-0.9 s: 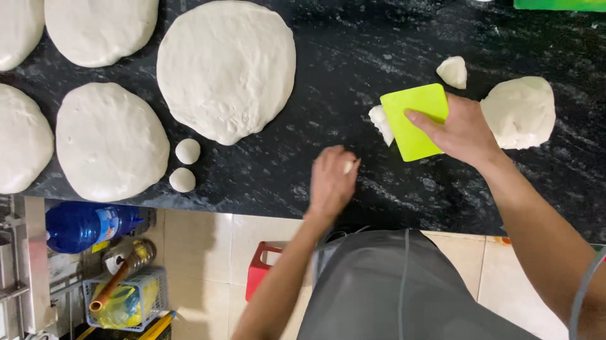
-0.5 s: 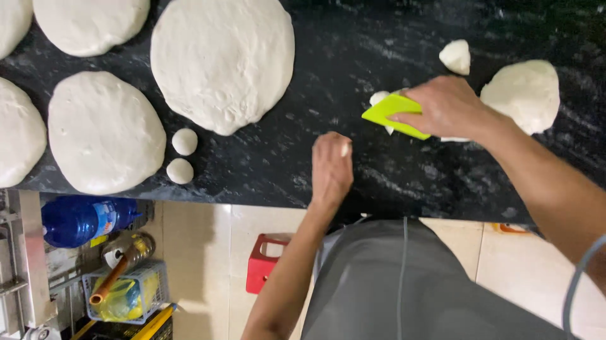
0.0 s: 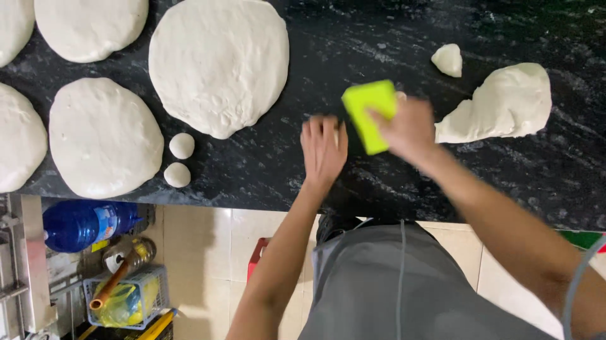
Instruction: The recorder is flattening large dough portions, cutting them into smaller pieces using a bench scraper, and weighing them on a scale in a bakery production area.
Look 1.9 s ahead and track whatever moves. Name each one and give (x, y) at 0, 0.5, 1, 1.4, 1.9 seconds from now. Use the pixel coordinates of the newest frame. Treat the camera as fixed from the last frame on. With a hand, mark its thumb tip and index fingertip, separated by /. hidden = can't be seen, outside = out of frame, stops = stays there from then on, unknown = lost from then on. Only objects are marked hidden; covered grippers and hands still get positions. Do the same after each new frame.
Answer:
lime green bench scraper: (371, 115) (407, 97) (358, 120) (422, 96) (437, 93)
small white dough ball: (329, 137) (248, 160) (168, 182) (161, 191) (161, 191)
left hand: (350, 126)/(341, 119) (364, 120)/(353, 128) (181, 174)/(167, 169) (173, 179)/(166, 168) (410, 107)/(412, 86)
right hand: (368, 112)/(388, 108) (396, 91)/(402, 82) (347, 117)/(357, 108) (409, 93)/(411, 88) (433, 83)/(442, 71)

